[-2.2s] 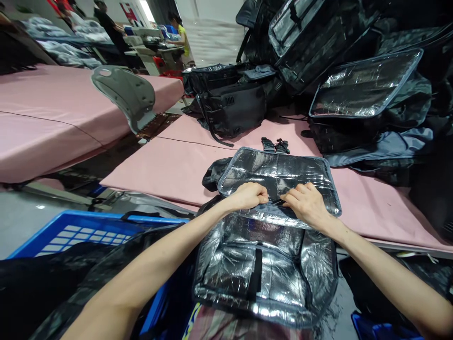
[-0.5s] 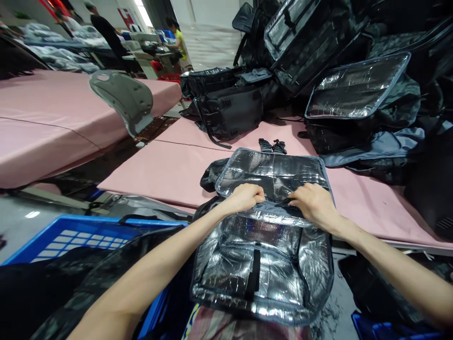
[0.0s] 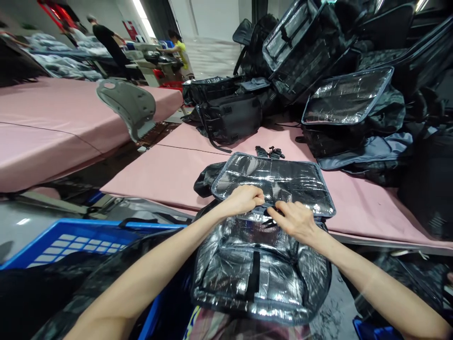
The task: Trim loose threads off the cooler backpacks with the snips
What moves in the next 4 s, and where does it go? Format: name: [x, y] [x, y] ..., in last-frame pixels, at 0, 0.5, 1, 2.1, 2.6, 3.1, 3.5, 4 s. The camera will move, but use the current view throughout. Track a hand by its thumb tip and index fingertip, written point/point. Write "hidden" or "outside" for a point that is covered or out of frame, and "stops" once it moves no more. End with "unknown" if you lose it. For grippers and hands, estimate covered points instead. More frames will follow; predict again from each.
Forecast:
camouflage cooler backpack with silver lining: [265, 238] [264, 244] [259, 246] [258, 235] stops
small black thread snips: [271, 210] [278, 216] [256, 250] [259, 215] [263, 219] [260, 221] [256, 223] [273, 226]
left hand: [261, 200]/[260, 206] [258, 204]/[257, 210] [239, 222]/[242, 235] [244, 221]/[246, 230] [245, 225]/[248, 235] [244, 228]/[248, 239] [245, 228]/[249, 240] [248, 224]/[250, 233]
right hand: [280, 210]/[273, 210] [287, 210]/[284, 212] [265, 234]/[265, 236] [265, 214]/[264, 212] [266, 220]/[267, 218] [264, 220]/[263, 220] [259, 221]/[259, 223] [277, 224]/[277, 223]

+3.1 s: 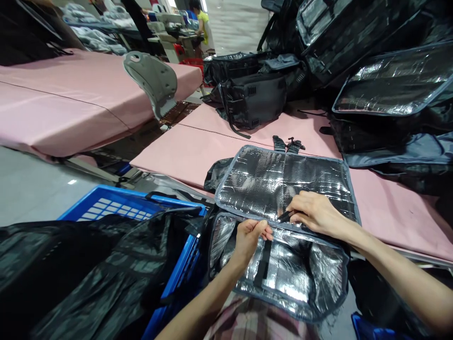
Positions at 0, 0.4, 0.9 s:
small black thread snips: [286, 216] [282, 218] [299, 223]
right hand: [292, 216]/[290, 216] [287, 217]/[285, 218] [304, 222]/[303, 220]

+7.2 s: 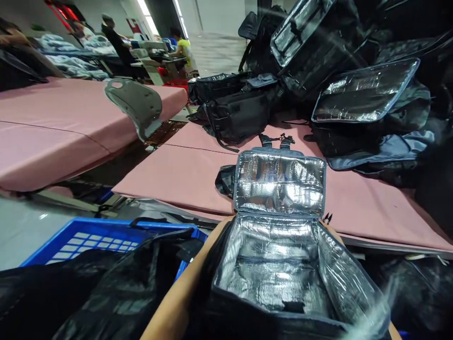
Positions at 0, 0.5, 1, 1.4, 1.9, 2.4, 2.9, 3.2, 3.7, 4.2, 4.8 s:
camouflage cooler backpack with silver lining: hidden [269, 247] [272, 229] [271, 227] [271, 239] [280, 257] [279, 256] [266, 246] [274, 251] stops
small black thread snips: hidden [329, 225] [340, 226] [350, 227] [331, 238] [299, 256] [330, 276] [317, 268] [267, 251] [266, 258] [266, 244]

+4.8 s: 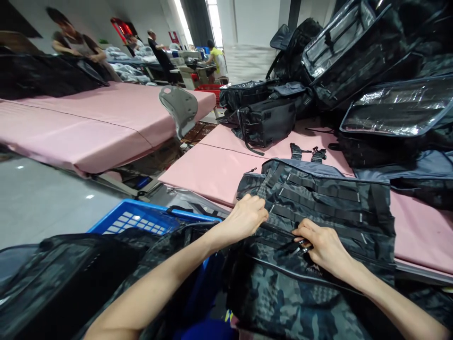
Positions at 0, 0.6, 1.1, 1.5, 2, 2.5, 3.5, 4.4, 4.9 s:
camouflage cooler backpack with silver lining: [311, 250] [309, 250] [309, 251] [308, 247] [311, 242] [313, 248] [313, 248] [317, 242] [319, 236]
small black thread snips: [303, 245] [277, 219] [274, 219] [272, 220] [281, 213] [275, 218] [274, 219] [284, 190] [277, 187]
left hand: [266, 218]/[263, 222] [262, 215]/[261, 218] [262, 213]/[261, 217] [261, 212]/[261, 216] [256, 203]/[262, 203] [262, 215]/[264, 219] [260, 218]/[261, 218] [258, 184]/[261, 176] [269, 189]/[270, 185]
right hand: [307, 240]/[293, 237] [282, 219]/[282, 218] [278, 218]/[278, 221] [277, 220]/[277, 223] [285, 214]/[286, 217] [280, 218]/[279, 220] [277, 218]/[277, 221] [287, 193]/[287, 190] [279, 182]/[273, 182]

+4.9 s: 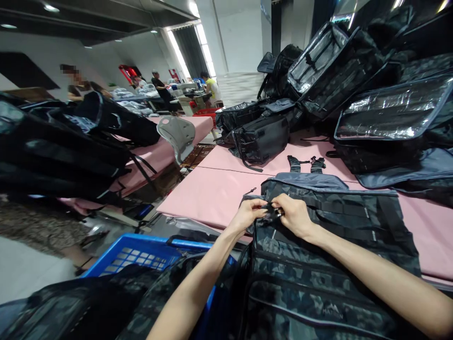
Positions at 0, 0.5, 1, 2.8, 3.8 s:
camouflage cooler backpack with silver lining: [329, 264] [327, 259] [331, 261] [290, 255] [320, 268]
small black thread snips: [276, 210] [285, 197] [277, 196] [289, 205] [290, 213]
left hand: [268, 212]/[268, 207] [281, 202]/[279, 193] [273, 200]/[273, 198] [276, 213]/[268, 201] [280, 215]/[268, 210]
right hand: [277, 204]/[271, 204] [281, 199]/[277, 201] [284, 198]/[285, 194] [289, 206]/[292, 197] [299, 212]/[297, 215]

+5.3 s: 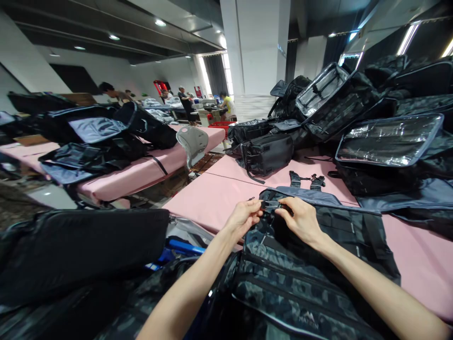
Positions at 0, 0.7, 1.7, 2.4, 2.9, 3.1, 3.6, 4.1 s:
camouflage cooler backpack with silver lining: [311, 272] [308, 269] [308, 273] [310, 275] [309, 268] [312, 267] [321, 272] [326, 277]
small black thread snips: [272, 205] [272, 203] [275, 204] [296, 198] [415, 241] [409, 277] [393, 260] [402, 263]
right hand: [278, 208]/[278, 204] [275, 208]/[275, 204] [279, 207]/[279, 203] [294, 196]/[294, 199] [414, 247]/[412, 242] [402, 265]/[397, 256] [403, 264]/[399, 259] [409, 267]/[399, 259]

